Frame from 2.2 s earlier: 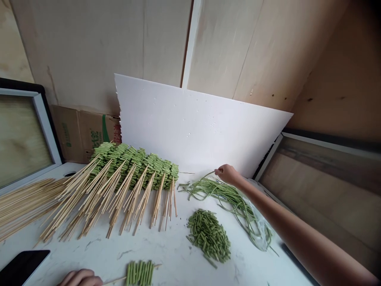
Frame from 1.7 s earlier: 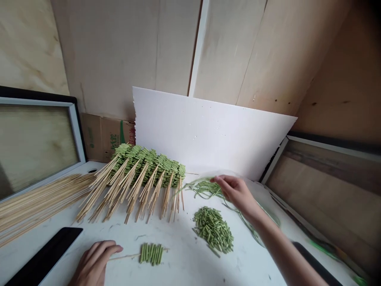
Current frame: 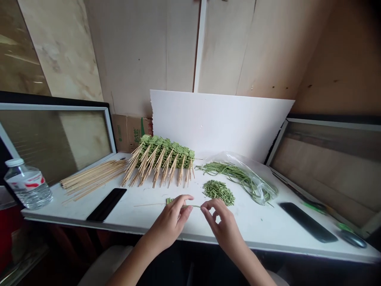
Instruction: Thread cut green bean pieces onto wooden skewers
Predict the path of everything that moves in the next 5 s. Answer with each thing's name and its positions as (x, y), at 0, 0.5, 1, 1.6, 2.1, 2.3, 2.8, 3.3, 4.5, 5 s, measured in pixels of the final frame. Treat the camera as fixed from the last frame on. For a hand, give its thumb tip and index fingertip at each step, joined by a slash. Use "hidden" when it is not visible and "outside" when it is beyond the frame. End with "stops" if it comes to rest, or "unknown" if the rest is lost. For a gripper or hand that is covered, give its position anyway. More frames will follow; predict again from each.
long green bean: (188, 206) (172, 234) (171, 255) (171, 236) (170, 232) (169, 236) (192, 214) (194, 221) (190, 215) (190, 213)
left hand: (191, 207)/(195, 201) (196, 213)/(198, 222) (197, 215)/(195, 233) (191, 203)/(193, 208) (193, 207)/(186, 196) (196, 214)/(191, 201) (195, 215)/(198, 214) (195, 220)/(198, 232) (194, 217)/(193, 205) (195, 215)/(197, 220)
right hand: (205, 208)/(203, 211) (201, 216)/(200, 218) (203, 214)/(201, 224) (221, 184)/(222, 185) (206, 207)/(201, 195) (195, 216)/(192, 214) (199, 216)/(196, 214) (200, 220)/(199, 225) (198, 211)/(196, 213) (197, 216)/(195, 214)

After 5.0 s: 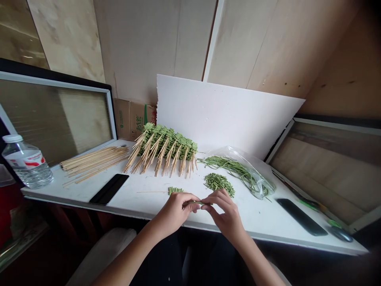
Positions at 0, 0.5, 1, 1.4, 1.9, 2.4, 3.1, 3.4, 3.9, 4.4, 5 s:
long green bean: (197, 202) (195, 205) (194, 199) (195, 201) (198, 209) (184, 199) (198, 202) (198, 205) (200, 213) (202, 208) (191, 200)
left hand: (202, 204)/(203, 208) (200, 203)/(202, 211) (196, 200)/(195, 193) (197, 204)/(199, 194) (193, 209)/(202, 220) (190, 194)/(196, 195) (197, 204)/(202, 199) (196, 204)/(201, 207) (199, 214)/(204, 224) (204, 207)/(202, 221) (197, 194)/(201, 195)
right hand: (203, 205)/(202, 202) (207, 202)/(206, 205) (205, 196)/(204, 198) (204, 201)/(202, 202) (203, 208)/(202, 211) (209, 196)/(206, 196) (204, 202)/(202, 202) (202, 206)/(201, 205) (205, 213)/(204, 216) (208, 210)/(206, 212) (210, 195)/(208, 197)

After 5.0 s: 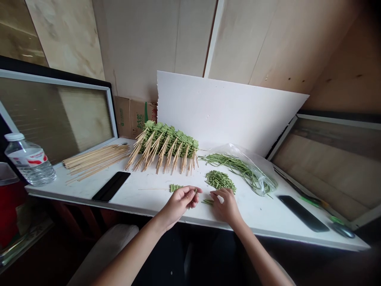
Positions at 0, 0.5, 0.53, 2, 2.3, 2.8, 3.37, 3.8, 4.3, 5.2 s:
long green bean: (193, 197) (200, 199) (200, 200) (195, 200) (201, 201) hidden hidden hidden hidden hidden
wooden skewer with green bean pieces: (175, 188) (175, 188) (175, 188) (175, 188) (175, 188) (177, 189) (194, 183) (208, 184) (211, 185) (211, 187)
left hand: (198, 190)/(202, 192) (203, 200)/(201, 195) (203, 201)/(202, 195) (197, 191)/(197, 196) (202, 198)/(202, 198) (160, 189)/(162, 189) (171, 183)/(173, 186) (183, 187)/(183, 190) (185, 189)/(185, 191) (185, 189)/(185, 193)
right hand: (211, 192)/(210, 193) (211, 198)/(205, 192) (210, 200)/(205, 194) (217, 193)/(217, 196) (205, 197)/(201, 196) (212, 191)/(209, 190) (223, 185)/(219, 183) (229, 183)/(223, 181) (231, 183)/(226, 182) (227, 185)/(226, 185)

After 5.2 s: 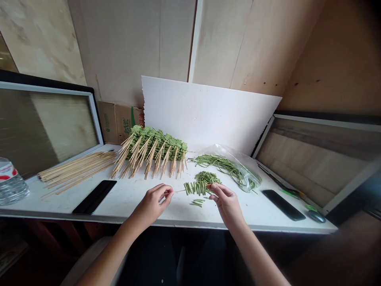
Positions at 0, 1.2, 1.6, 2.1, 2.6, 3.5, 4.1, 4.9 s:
wooden skewer with green bean pieces: (194, 188) (187, 180) (188, 182) (194, 185) (195, 187) (196, 189) (193, 182) (188, 183)
short green bean piece: hidden (207, 196) (208, 189) (209, 185) (209, 187) (209, 189) hidden hidden
left hand: (171, 193)/(172, 196) (166, 188)/(166, 189) (166, 188)/(167, 190) (171, 192)/(172, 194) (172, 192)/(172, 195) (172, 194)/(174, 197) (170, 190)/(171, 192) (167, 189)/(167, 192)
right hand: (212, 185)/(212, 185) (208, 196)/(207, 196) (209, 190)/(208, 187) (218, 181)/(213, 180) (216, 183)/(212, 182) (214, 185)/(212, 184) (214, 183)/(208, 181) (203, 195)/(203, 196)

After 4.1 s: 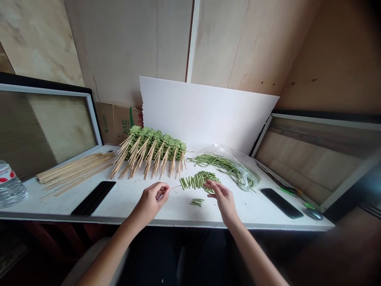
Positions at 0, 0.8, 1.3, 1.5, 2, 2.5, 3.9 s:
wooden skewer with green bean pieces: (191, 182) (187, 183) (191, 185) (193, 187) (194, 188) (194, 188) (199, 184)
short green bean piece: (198, 199) (200, 196) (208, 186) (207, 187) (208, 188) (208, 188) hidden
right hand: (212, 182)/(206, 181) (202, 195)/(202, 196) (214, 182)/(209, 184) (214, 183)/(210, 184) stops

